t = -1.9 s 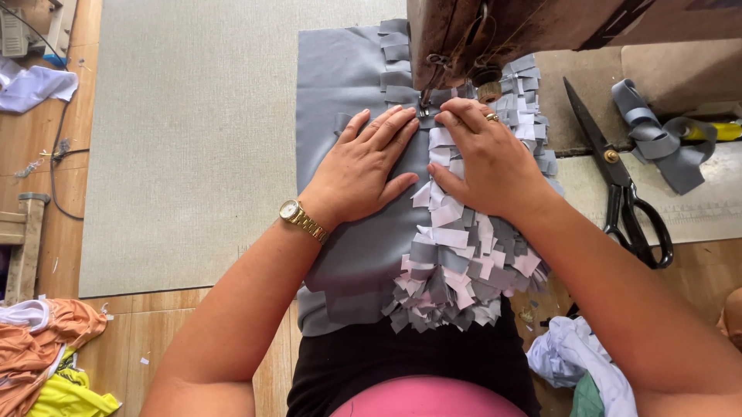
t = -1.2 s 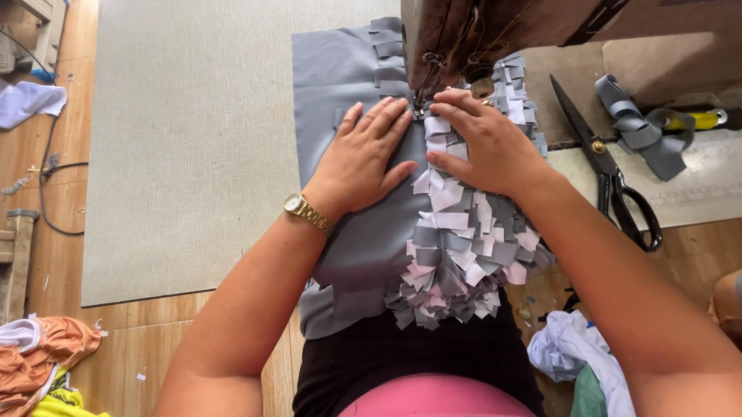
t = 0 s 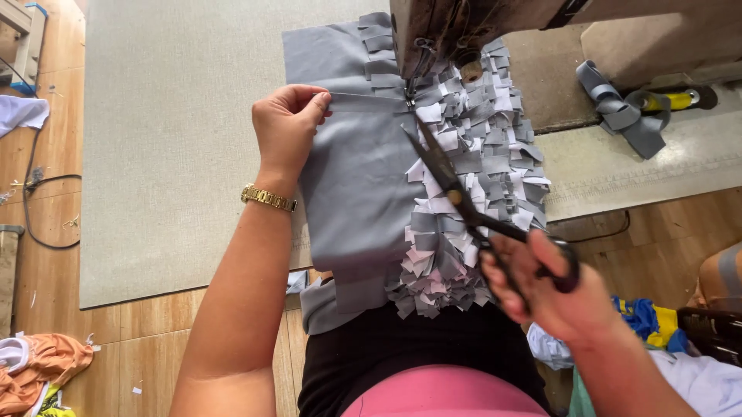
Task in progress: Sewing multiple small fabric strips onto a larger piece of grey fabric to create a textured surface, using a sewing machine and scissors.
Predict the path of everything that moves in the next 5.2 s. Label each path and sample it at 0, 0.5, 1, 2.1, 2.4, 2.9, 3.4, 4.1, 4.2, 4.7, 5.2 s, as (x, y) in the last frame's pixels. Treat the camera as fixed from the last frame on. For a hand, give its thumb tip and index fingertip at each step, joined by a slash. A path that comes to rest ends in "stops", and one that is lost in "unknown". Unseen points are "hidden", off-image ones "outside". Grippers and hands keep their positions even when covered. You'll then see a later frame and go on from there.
black tailor's scissors: (464, 208) (420, 178) (535, 169) (571, 132) stops
short grey fabric strip: (350, 102) (349, 102) (338, 104) (349, 108) (365, 107) (409, 111) (412, 114) stops
left hand: (326, 94)/(329, 97) (331, 97)/(331, 94) (325, 94)/(325, 94) (344, 119)/(340, 113) (368, 105)/(368, 103) (387, 107)/(387, 99) (392, 115)/(389, 107) (402, 160)/(411, 124) (399, 161)/(411, 124) (398, 159)/(407, 124) (398, 157)/(405, 122)
right hand: (535, 234)/(489, 254) (454, 193)/(441, 222) (535, 216)/(550, 209) (419, 177)/(431, 116) (445, 149)/(432, 120) (437, 111)/(437, 105) (432, 111)/(437, 103) (427, 145)/(421, 121) stops

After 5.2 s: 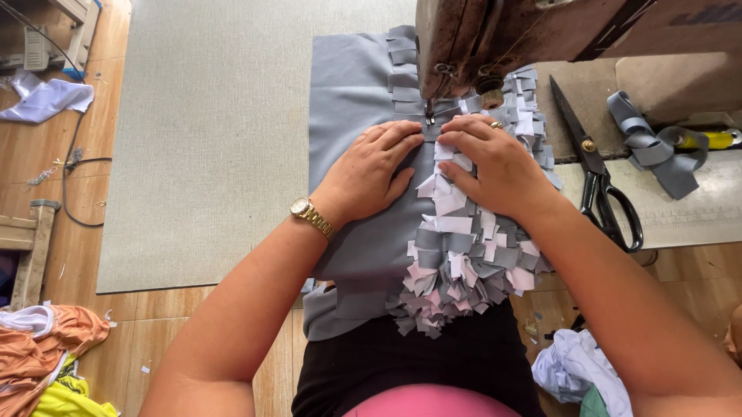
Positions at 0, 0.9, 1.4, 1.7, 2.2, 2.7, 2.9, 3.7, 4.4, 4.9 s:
grey fabric panel with grey and white fringe: (428, 181) (428, 182) (427, 178) (427, 179) (427, 176) (426, 172) (427, 170) (424, 171) (429, 173) (429, 161)
short grey fabric strip: (430, 133) (431, 127) (433, 125) (433, 123) (433, 119) (431, 116) (432, 114) (415, 114) stops
long grey fabric strip: (654, 149) (654, 149) (654, 149) (654, 149) (654, 149) (654, 149) (654, 149) (654, 149) (655, 154) outside
left hand: (410, 173)/(420, 139) (409, 166)/(421, 132) (409, 165)/(420, 134) (409, 163)/(419, 132) (409, 163)/(420, 130) (408, 160)/(420, 126) (408, 156)/(420, 124) (387, 216)/(373, 164) (488, 221)/(456, 153) (547, 223)/(565, 186)
right hand: (443, 161)/(439, 138) (447, 149)/(441, 133) (450, 144)/(444, 130) (450, 144)/(448, 129) (449, 142)/(447, 129) (449, 139)/(449, 127) (450, 137)/(449, 124) (412, 218)/(420, 172) (667, 176)/(669, 143) outside

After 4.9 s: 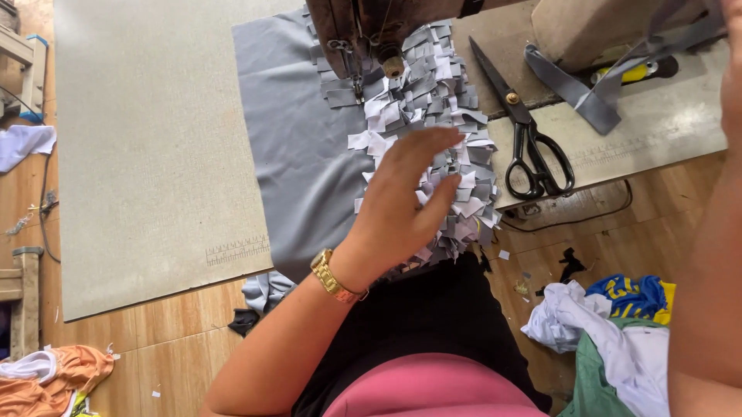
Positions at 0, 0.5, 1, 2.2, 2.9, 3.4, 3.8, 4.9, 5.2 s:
long grey fabric strip: (655, 49) (420, 184) (251, 139) (248, 159) (242, 158) (244, 161) (242, 161) (246, 158) (247, 155)
left hand: (453, 178)/(463, 139) (352, 201)/(364, 184) (170, 127)/(176, 129) (344, 147)/(335, 140) (326, 128)/(319, 122) (315, 112)/(317, 115) (311, 118)/(314, 120) (346, 144)/(350, 112) (344, 144)/(348, 114)
right hand: (695, 5)/(695, 24) (482, 177)/(464, 155) (404, 143)/(381, 132) (376, 141)/(363, 120) (374, 115)/(366, 100) (385, 103)/(379, 102) (394, 102)/(389, 98) (372, 126)/(356, 114) (373, 126)/(364, 115)

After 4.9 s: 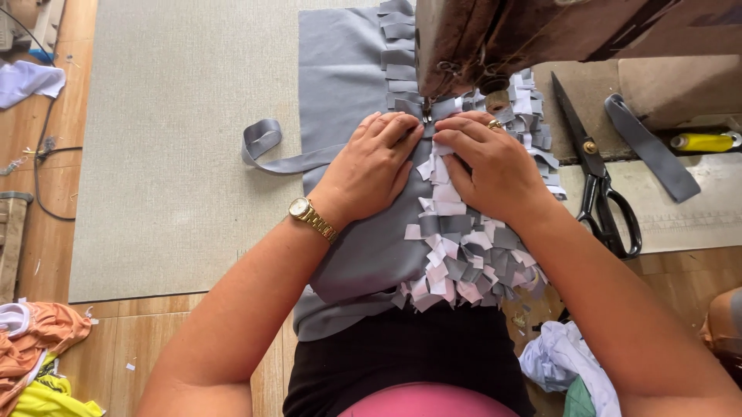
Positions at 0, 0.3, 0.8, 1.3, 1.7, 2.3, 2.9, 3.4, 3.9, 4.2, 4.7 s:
black tailor's scissors: (594, 163) (594, 163) (594, 163) (594, 163) (594, 163) (594, 163) (594, 170) (490, 257) (434, 195) (436, 197) (611, 212)
long grey fabric strip: (304, 162) (306, 160) (305, 158) (302, 155) (301, 156) (297, 154) (283, 146) (274, 141) (271, 139) (271, 138) (300, 131)
left hand: (409, 164)/(420, 132) (407, 164)/(418, 133) (408, 162)/(418, 132) (408, 154)/(419, 121) (408, 154)/(417, 120) (384, 138)/(386, 109) (378, 131)/(379, 109) (352, 106)/(359, 104) (351, 118)/(361, 109) (347, 122)/(360, 115) (320, 125)/(349, 123)
right hand: (445, 153)/(431, 137) (447, 153)/(440, 140) (449, 151)/(448, 145) (445, 143)/(445, 137) (446, 144)/(446, 134) (442, 217)/(454, 169) (593, 228)/(611, 216) (585, 299)/(501, 286) (477, 217)/(455, 245) (460, 221)/(453, 247) (593, 258)/(612, 268)

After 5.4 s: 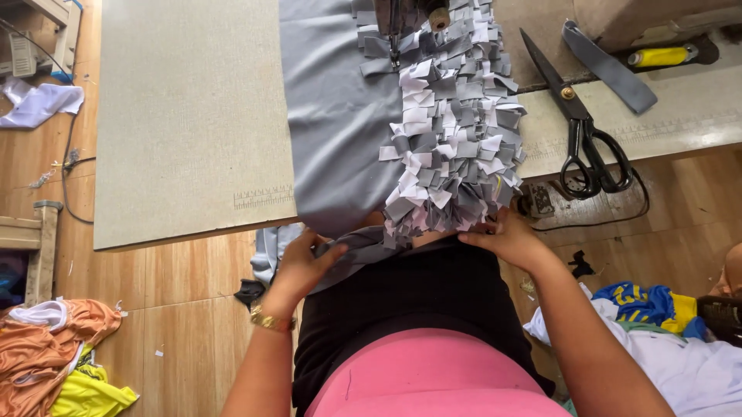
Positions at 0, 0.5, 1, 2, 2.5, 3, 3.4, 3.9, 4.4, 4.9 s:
grey fabric panel with grey and white fringe: (400, 111) (398, 130) (391, 104) (392, 94) (393, 92) stops
long grey fabric strip: (315, 247) (324, 280) (290, 120) (280, 126) (285, 125) (306, 131) (293, 64) (285, 83) (295, 80) (297, 81)
left hand: (347, 247)/(331, 244) (338, 269)/(325, 287) (306, 138)/(295, 110) (316, 137)/(301, 104) (279, 116)/(307, 86) (302, 124)/(314, 106) (284, 57)/(286, 45) (352, 86)/(359, 66) (382, 119)/(389, 81) (382, 119)/(383, 76)
right hand: (459, 240)/(480, 216) (488, 251)/(487, 235) (317, 191)/(322, 130) (367, 131)/(388, 77) (364, 144)/(352, 103) (347, 127)/(345, 127) (403, 55)/(412, 59) (410, 73)/(419, 68) (395, 93)/(384, 71) (401, 94)/(400, 75)

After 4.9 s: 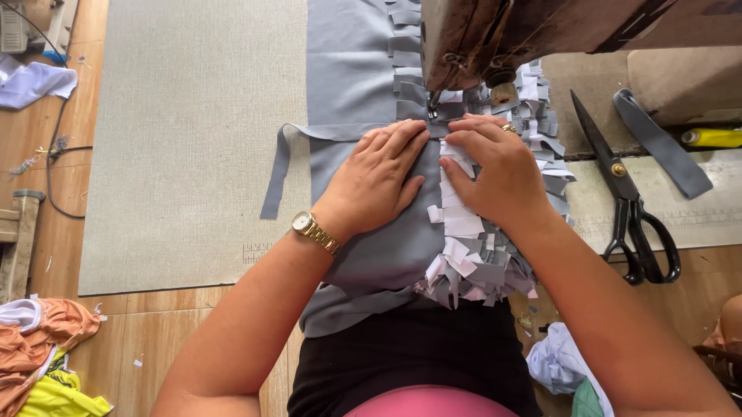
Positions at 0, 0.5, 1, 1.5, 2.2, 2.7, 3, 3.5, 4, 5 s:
black tailor's scissors: (624, 185) (624, 185) (624, 185) (624, 185) (624, 185) (626, 204) (580, 247) (436, 201) (435, 199) (619, 173)
long grey fabric strip: (330, 132) (333, 129) (333, 117) (329, 118) (313, 121) (346, 120) (340, 121) (336, 118) (331, 116) (292, 305)
left hand: (420, 181)/(426, 136) (420, 180)/(425, 134) (418, 168)/(423, 119) (418, 168)/(421, 123) (390, 125)/(392, 105) (355, 126)/(363, 108) (364, 115)/(368, 103) (360, 106)/(363, 93) (347, 108)/(358, 88) (300, 332)/(314, 353)
right hand: (444, 158)/(445, 138) (446, 156)/(449, 140) (447, 145)/(447, 131) (450, 141)/(449, 130) (527, 188)/(529, 156) (610, 270)/(642, 249) (606, 309)/(598, 289) (488, 213)/(458, 252) (466, 221)/(459, 247) (597, 290)/(604, 290)

